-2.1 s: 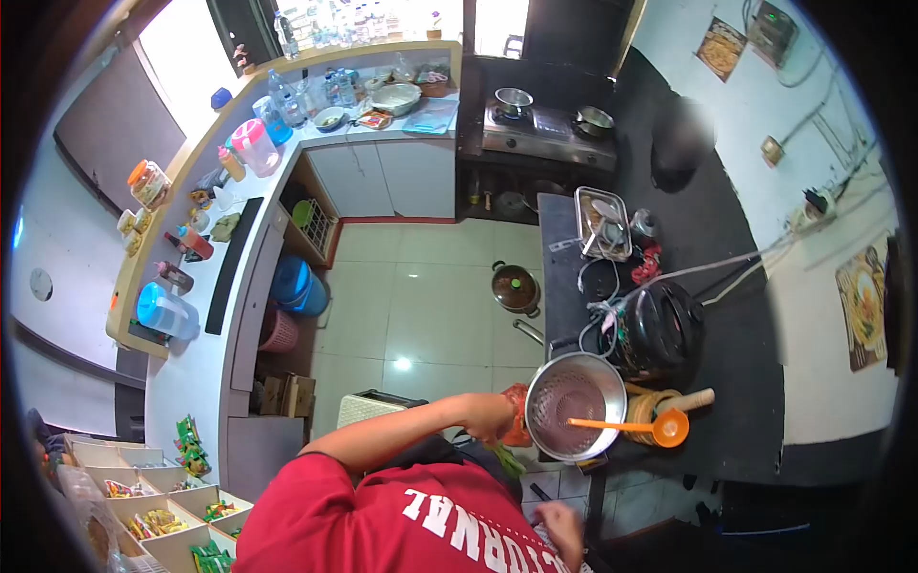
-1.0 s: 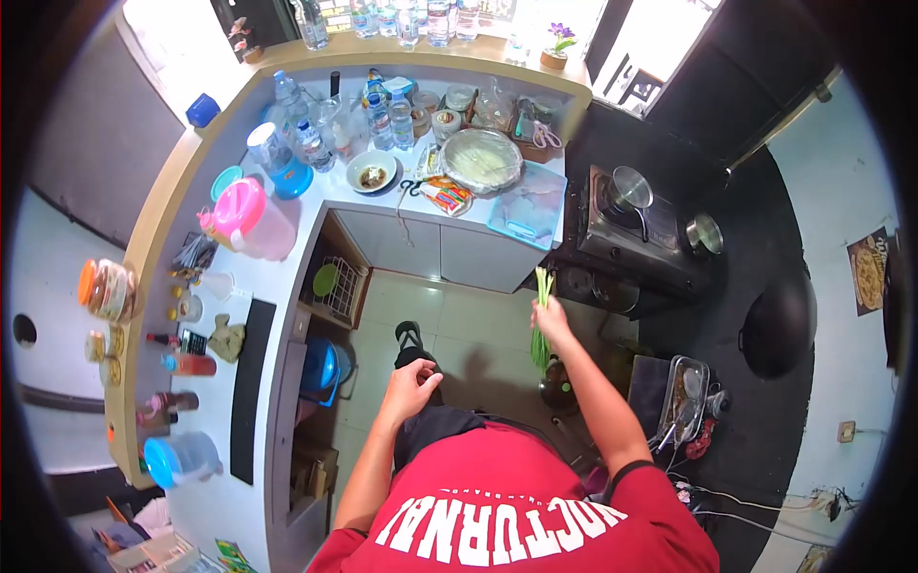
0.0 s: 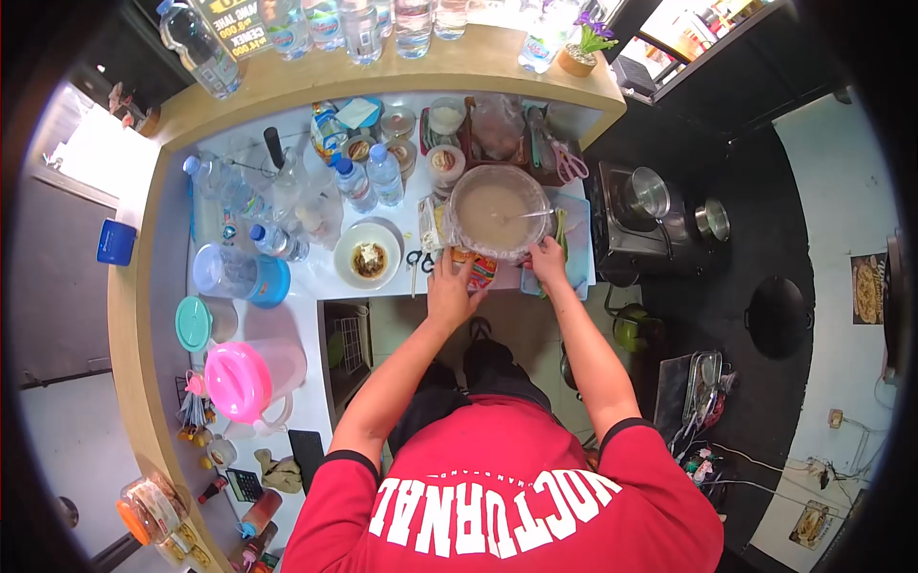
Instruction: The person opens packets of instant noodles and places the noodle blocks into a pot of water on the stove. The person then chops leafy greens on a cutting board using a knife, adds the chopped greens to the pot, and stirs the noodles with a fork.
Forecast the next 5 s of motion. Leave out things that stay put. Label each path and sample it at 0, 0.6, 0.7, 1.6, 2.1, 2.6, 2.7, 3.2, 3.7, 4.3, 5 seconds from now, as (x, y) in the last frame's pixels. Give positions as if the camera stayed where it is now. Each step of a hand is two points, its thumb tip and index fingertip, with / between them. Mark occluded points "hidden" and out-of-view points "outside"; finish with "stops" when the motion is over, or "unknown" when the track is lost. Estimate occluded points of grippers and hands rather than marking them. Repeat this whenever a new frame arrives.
red and orange noodle packet: (476, 268) (475, 269) (471, 270) (472, 273) (473, 290) (482, 279) (479, 274) (458, 278) (452, 275) (477, 273) (481, 267)
left hand: (481, 290)/(471, 258) (476, 289)/(467, 265) (457, 285)/(452, 266) (434, 240)/(429, 231) (467, 267)/(476, 278) (493, 289)/(475, 270) (488, 285)/(478, 276) (467, 280)/(458, 280) (449, 268)/(446, 275) (463, 237)/(459, 236) (462, 236)/(451, 227)
right hand: (528, 242)/(530, 241) (524, 240)/(522, 238) (525, 252)/(522, 252) (481, 283)/(484, 283) (467, 314)/(473, 309) (492, 292)/(494, 284) (488, 287)/(489, 282) (477, 280)/(479, 282) (477, 282)/(480, 286) (512, 269)/(502, 267) (501, 273)/(507, 269)

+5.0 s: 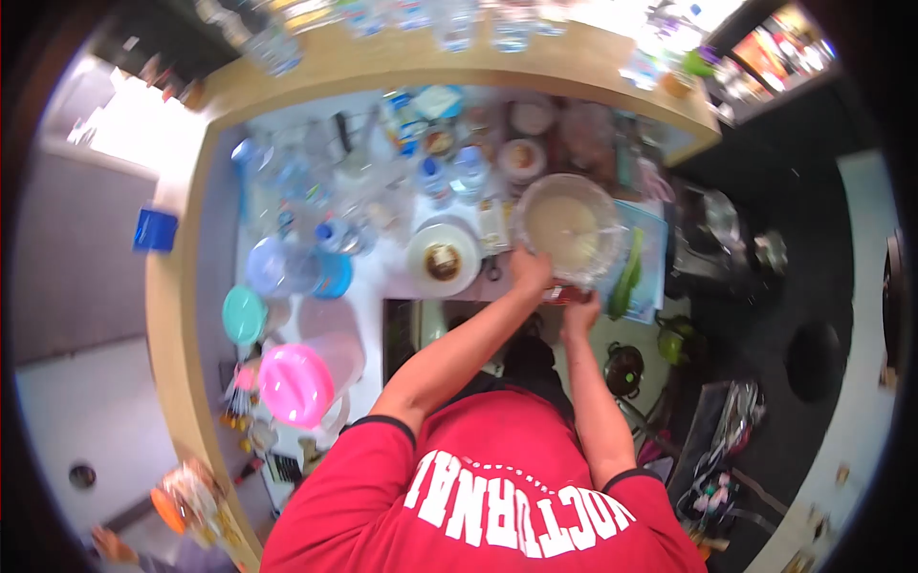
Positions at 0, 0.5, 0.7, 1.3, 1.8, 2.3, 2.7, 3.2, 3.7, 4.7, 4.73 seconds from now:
red and orange noodle packet: (567, 294) (556, 290) (551, 288) (534, 282) stops
white and yellow noodle packet: (495, 223) (495, 223) (495, 223) (495, 223) (495, 223) (535, 217) (544, 213) hidden hidden (559, 215) (559, 215)
large plastic-covered bowl of batter: (568, 228) (541, 262) (511, 292) (392, 334) (387, 321) (394, 301) (401, 287) (409, 272) (416, 256) stops
small white bowl of seasoning: (442, 259) (442, 259) (442, 259) (444, 258) (451, 252) (495, 230) stops
left hand: (546, 251)/(533, 239) (502, 295)/(498, 277) (462, 331)/(461, 308) (383, 384)/(377, 369) (386, 367)/(380, 354) (389, 344)/(384, 332) (395, 331)/(391, 319) (404, 315)/(399, 304) (407, 298)/(403, 289) (464, 323)/(463, 308) (472, 318)/(470, 303)
right hand: (575, 290)/(581, 286) (589, 283)/(591, 275) (583, 288)/(591, 281) (479, 268)/(482, 264) (479, 254)/(480, 256) (515, 243)/(514, 247) (525, 237)/(533, 236) (461, 189)/(472, 152) (465, 177)/(483, 145) (560, 226)/(577, 210) (555, 227)/(574, 206)

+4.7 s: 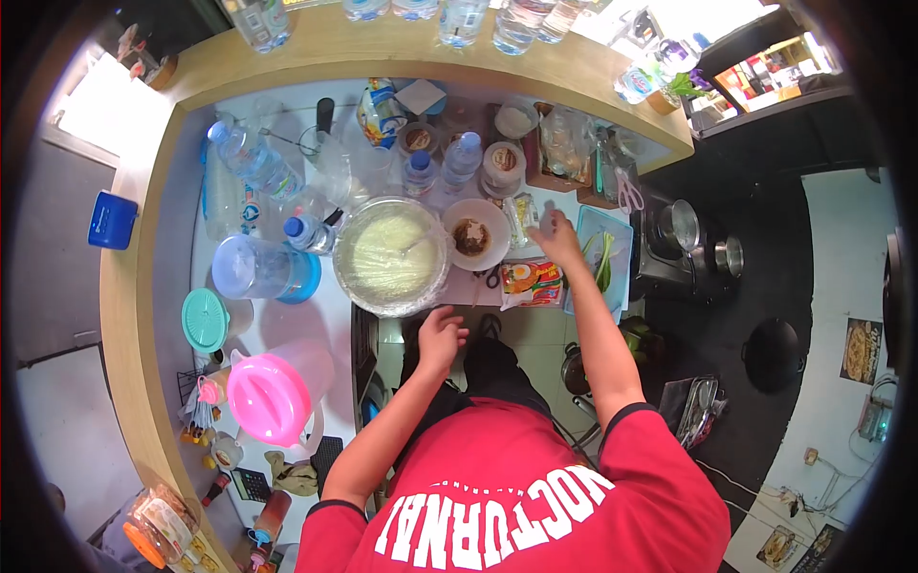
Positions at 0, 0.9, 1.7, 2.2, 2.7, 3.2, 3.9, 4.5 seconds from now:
red and orange noodle packet: (532, 284) (552, 271) (564, 265) (583, 272) (584, 272) (568, 266) stops
dry noodle block: hidden hidden hidden hidden hidden (603, 266) (680, 246) (676, 226)
left hand: (450, 321)/(446, 306) (475, 261)/(480, 266) (536, 289)/(527, 264) (552, 288)/(564, 257) (562, 291)/(566, 266) (533, 241)/(545, 243) (535, 251)/(533, 259) (537, 260)/(520, 255)
right hand: (532, 230)/(551, 210) (519, 306)/(519, 274) (562, 281)/(574, 282) (577, 279)/(576, 276) (573, 274)/(574, 271) (599, 274)/(607, 270) (688, 250)/(687, 253) (681, 229)/(685, 236)

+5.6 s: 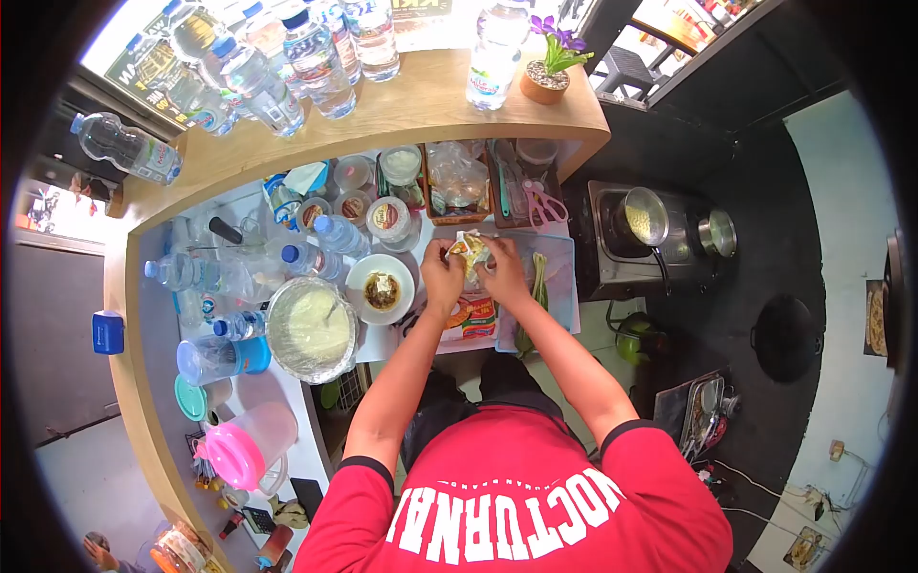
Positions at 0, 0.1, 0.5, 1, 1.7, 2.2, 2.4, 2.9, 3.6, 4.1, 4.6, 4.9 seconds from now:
white and yellow noodle packet: (469, 254) (473, 254) (486, 257) (502, 260) (505, 261) (495, 254) (482, 249) (497, 256) (608, 243) (659, 199) (670, 203) (668, 200)
dry noodle block: hidden hidden hidden hidden (516, 263) (519, 258) (514, 261) (600, 255) (642, 221) stops
left hand: (453, 253)/(452, 246) (458, 253)/(457, 247) (478, 244)/(474, 243) (496, 250)/(487, 240) (486, 245)/(478, 241) (509, 283)/(495, 255) (492, 277)/(483, 249) (490, 285)/(485, 263) (604, 261)/(597, 231) (654, 207)/(667, 183) stops
right hand: (473, 269)/(481, 240) (483, 268)/(492, 236) (494, 276)/(508, 256) (510, 280)/(526, 267) (520, 265)/(533, 266) (528, 255)/(537, 260) (529, 255)/(538, 260) (619, 256)/(616, 262) (653, 206)/(653, 209) (674, 195)/(671, 189) (684, 205)/(683, 197) (686, 206)/(684, 201)

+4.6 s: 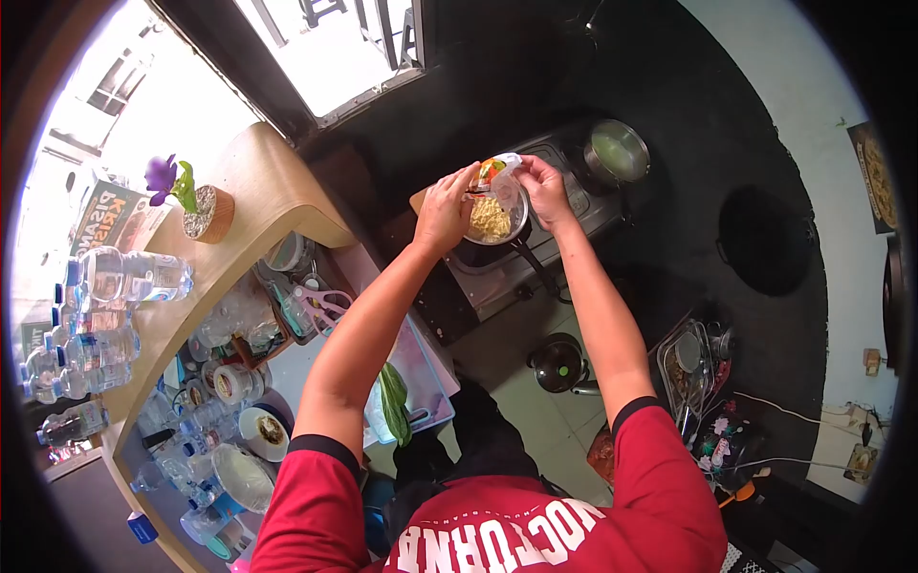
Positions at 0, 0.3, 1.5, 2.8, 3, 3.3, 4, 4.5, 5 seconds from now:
red and orange noodle packet: hidden hidden (389, 447) (550, 239) (559, 230) (564, 234) (463, 322) (373, 412) (375, 404)
white and yellow noodle packet: (498, 178) (490, 178) (323, 429) (493, 201) (504, 205) (503, 213) (437, 291) (340, 389) (338, 388)
left hand: (469, 200)/(477, 162) (467, 207)/(461, 166) (319, 441)/(310, 426) (499, 201)/(514, 221) (496, 190)/(514, 210) (499, 194)/(509, 218) (452, 328)/(426, 276) (342, 411)/(334, 394) (344, 408)/(333, 395)
right hand: (514, 171)/(509, 161) (519, 171)/(513, 165) (344, 429)/(357, 412) (506, 203)/(515, 220) (511, 191)/(519, 212) (520, 185)/(527, 207) (477, 291)/(477, 266) (389, 387)/(394, 374) (522, 304)/(525, 295)

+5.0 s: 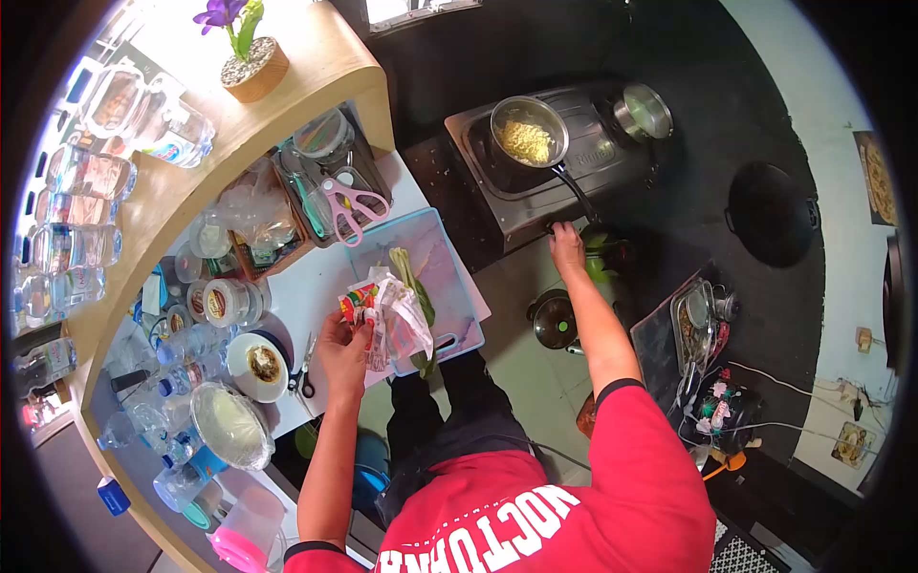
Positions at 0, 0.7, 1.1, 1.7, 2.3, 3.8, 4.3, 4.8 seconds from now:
red and orange noodle packet: (402, 324) (422, 310) (445, 415) (397, 487) hidden hidden hidden hidden
white and yellow noodle packet: (361, 301) (380, 291) (411, 398) (382, 490) hidden hidden hidden hidden
water bottle with light blue cap: (194, 343) (194, 343) (194, 343) (194, 343) (194, 343) (194, 343) (194, 343) (178, 357)
left hand: (367, 325)/(355, 310) (391, 312)/(382, 299) (419, 416)/(406, 399) (390, 492)/(387, 492) (390, 521)/(387, 519) (259, 475)/(254, 476) (195, 408)/(161, 409) (184, 384)/(160, 379)
right hand: (550, 237)/(554, 227) (548, 236)/(554, 228) (491, 346)/(494, 346) (394, 484)/(391, 477) (447, 454)/(446, 446) (469, 440)/(468, 434) (234, 401)/(210, 367) (169, 389)/(151, 354)

